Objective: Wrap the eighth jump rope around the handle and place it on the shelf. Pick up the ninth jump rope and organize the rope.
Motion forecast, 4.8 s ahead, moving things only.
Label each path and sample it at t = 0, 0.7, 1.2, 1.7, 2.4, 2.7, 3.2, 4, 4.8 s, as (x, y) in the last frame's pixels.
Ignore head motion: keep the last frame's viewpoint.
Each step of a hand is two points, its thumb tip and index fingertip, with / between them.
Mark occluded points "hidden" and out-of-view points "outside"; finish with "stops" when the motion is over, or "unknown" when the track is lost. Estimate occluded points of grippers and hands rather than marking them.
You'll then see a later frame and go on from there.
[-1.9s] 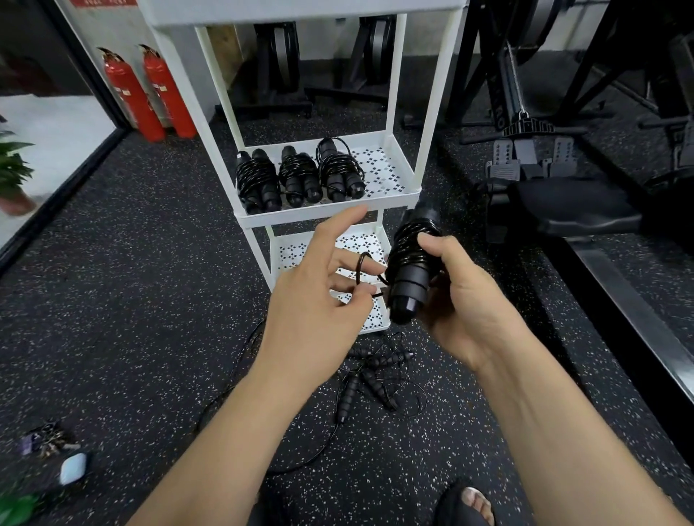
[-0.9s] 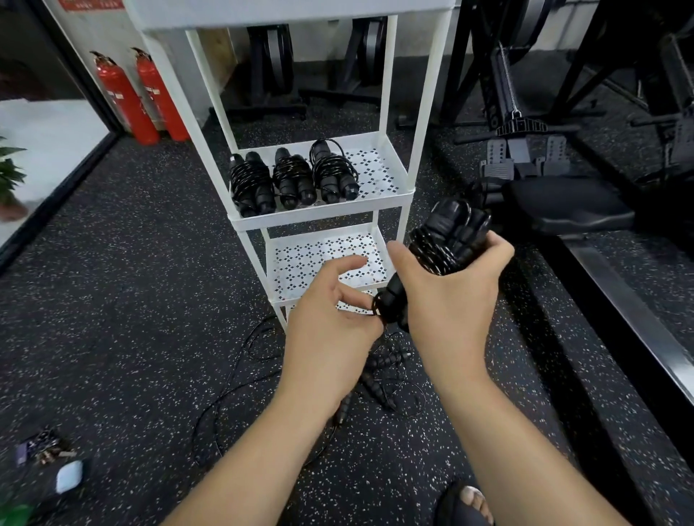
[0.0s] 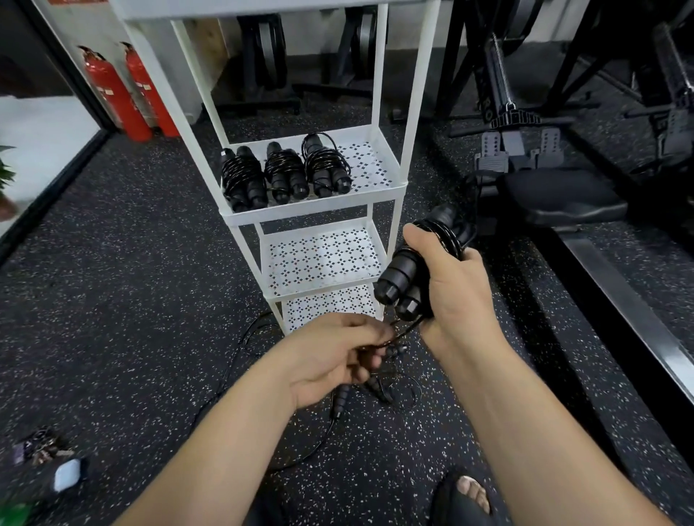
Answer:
black jump rope, wrapped around its handles: (424, 260) (404, 273) (421, 265) (402, 261) (378, 268) (392, 266) (386, 257) (370, 155) (370, 161)
left hand: (385, 342)/(391, 340) (357, 282)/(363, 296) (369, 288)/(372, 271) (353, 291)/(356, 268) (330, 270)/(330, 255) (360, 264)/(372, 278) (333, 242)/(356, 243) (279, 219)/(289, 220) (329, 297)/(334, 298)
right hand: (403, 229)/(428, 241) (379, 246)/(419, 249) (397, 233)/(450, 242) (364, 253)/(427, 237) (345, 260)/(393, 252) (373, 234)/(398, 239) (407, 226)/(408, 242) (363, 122)/(369, 122) (366, 272)/(361, 256)

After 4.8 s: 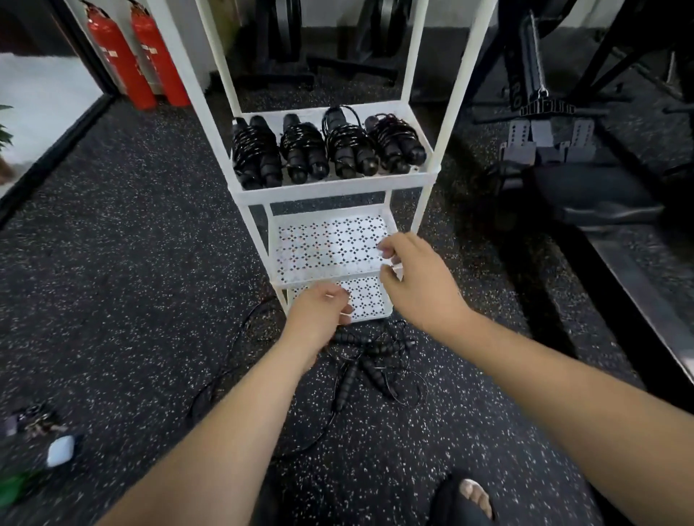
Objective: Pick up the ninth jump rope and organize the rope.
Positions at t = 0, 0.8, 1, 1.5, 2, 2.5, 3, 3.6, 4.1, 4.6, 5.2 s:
black jump rope with foam handles: (345, 385) (349, 382) (350, 382) (363, 380) (382, 371) (392, 334) (486, 269) (428, 317) (448, 312) (495, 289) (505, 302)
left hand: (343, 291)/(348, 293) (349, 403)/(338, 388) (349, 400)/(337, 393) (368, 390)/(360, 393) (380, 387)/(367, 395) (348, 336)/(355, 282) (345, 307)/(349, 318) (367, 289)/(382, 304) (375, 307)/(370, 329) (363, 325)/(369, 328) (352, 301)/(359, 311)
right hand: (388, 268)/(383, 249) (401, 368)/(396, 365) (390, 366)/(385, 362) (399, 367)/(399, 367) (364, 350)/(363, 377) (375, 356)/(382, 351) (454, 261)/(451, 243) (378, 279)/(392, 281) (395, 285)/(407, 278) (449, 251)/(469, 254) (470, 248)/(471, 254)

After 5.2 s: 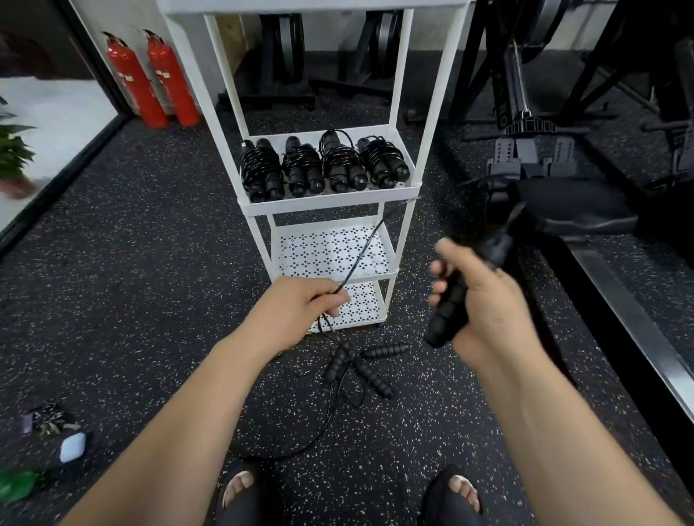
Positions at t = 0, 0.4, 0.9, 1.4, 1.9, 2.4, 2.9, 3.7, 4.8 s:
black jump rope with foam handles: (464, 291) (400, 317) (456, 283) (489, 279) (403, 310) (445, 289) (479, 276) (482, 277) (410, 303)
left hand: (342, 294)/(348, 303) (357, 300)/(364, 313) (351, 303)/(361, 303) (340, 294)/(338, 299) (354, 303)/(357, 310) (355, 289)/(358, 300) (366, 290)/(375, 288) (377, 311)/(382, 308) (370, 313)/(375, 308)
right hand: (436, 247)/(440, 253) (368, 282)/(376, 289) (423, 248)/(436, 251) (471, 228)/(474, 237) (371, 285)/(373, 290) (417, 254)/(429, 257) (452, 232)/(466, 240) (457, 232)/(469, 239) (383, 281)/(386, 287)

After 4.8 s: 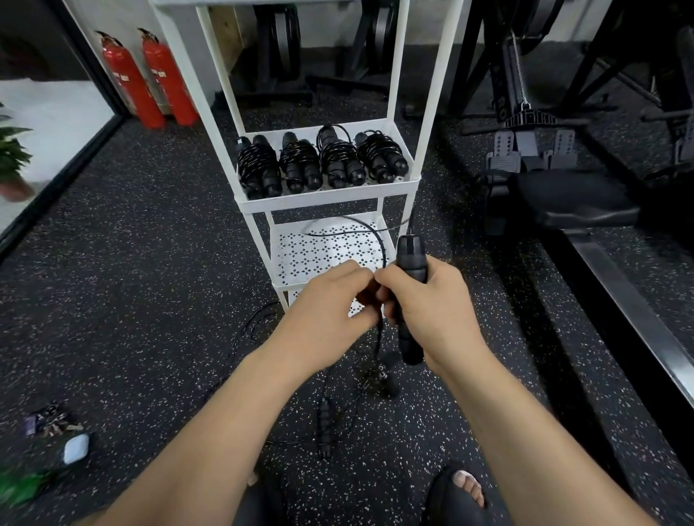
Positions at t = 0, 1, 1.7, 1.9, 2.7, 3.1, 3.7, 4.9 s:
black jump rope with foam handles: (411, 298) (511, 264) (409, 304) (406, 305) (504, 265) (432, 296) (427, 292) (449, 284)
black jump rope with foam handles: (382, 375) (334, 380) (365, 378) (361, 393) (331, 326) (336, 358) (363, 357) (402, 372)
left hand: (370, 309)/(376, 304) (348, 300)/(349, 302) (369, 283)/(371, 280) (368, 287)/(372, 286) (343, 295)/(342, 303) (362, 284)/(365, 289) (357, 311)/(362, 305) (384, 314)/(398, 285)
right hand: (383, 276)/(386, 282) (502, 208)/(512, 218) (381, 257)/(400, 267) (375, 266)/(381, 271) (481, 215)/(495, 222) (396, 254)/(406, 256) (392, 254)/(401, 259) (412, 241)/(420, 243)

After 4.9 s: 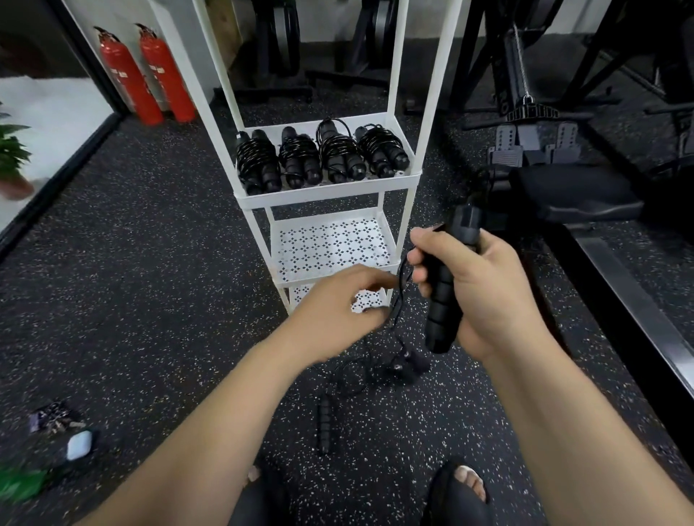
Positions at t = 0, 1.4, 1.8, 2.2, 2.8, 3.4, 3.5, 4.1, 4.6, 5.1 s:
black jump rope with foam handles: (451, 279) (439, 279) (489, 257) (462, 269) (511, 255) (422, 297) (424, 293) (493, 258) (423, 304) (429, 294)
black jump rope with foam handles: (403, 368) (331, 407) (345, 392) (374, 394) (319, 390) (360, 376) (362, 380) (326, 378) (347, 380) (347, 387)
left hand: (385, 310)/(400, 281) (374, 303)/(376, 304) (358, 311)/(355, 310) (407, 328)/(410, 315) (370, 301)/(365, 312) (373, 279)/(376, 292) (377, 282)/(378, 294) (347, 289)/(351, 292) (367, 278)/(377, 279) (361, 295)/(355, 294)
right hand: (414, 235)/(422, 237) (407, 239)/(414, 243) (467, 203)/(477, 206) (433, 220)/(445, 224) (497, 195)/(510, 203) (382, 260)/(400, 258) (387, 260)/(405, 254) (465, 212)/(489, 213) (385, 250)/(394, 258) (399, 243)/(407, 249)

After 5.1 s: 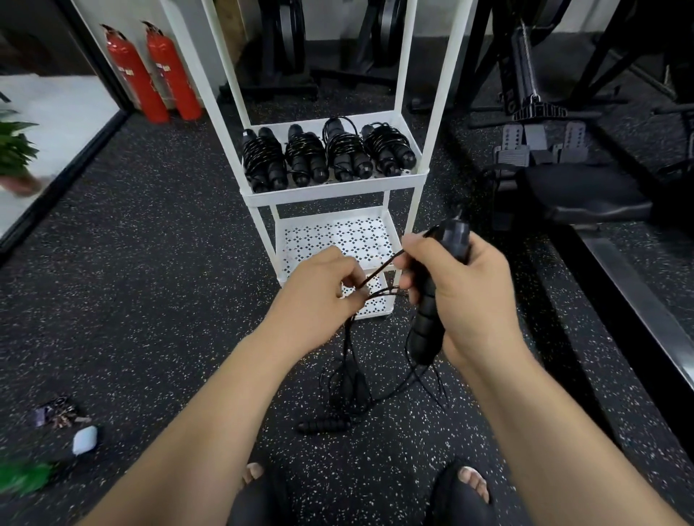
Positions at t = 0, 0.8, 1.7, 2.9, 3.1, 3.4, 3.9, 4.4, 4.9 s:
black jump rope with foam handles: (436, 293) (422, 309) (499, 267) (438, 291) (471, 274) (496, 266) (429, 312) (413, 317) (435, 297)
black jump rope with foam handles: (352, 386) (354, 402) stops
left hand: (367, 294)/(361, 293) (374, 264)/(388, 258) (366, 287)/(375, 290) (379, 310)/(389, 293) (371, 329)/(379, 331) (373, 336)/(373, 342) (381, 286)/(383, 296) (382, 282)/(382, 291) (380, 367)/(382, 342)
right hand: (407, 242)/(416, 248) (387, 256)/(391, 259) (497, 193)/(492, 201) (410, 236)/(421, 241) (446, 215)/(466, 222) (482, 196)/(499, 205) (396, 256)/(401, 261) (383, 270)/(391, 277) (402, 235)/(419, 247)

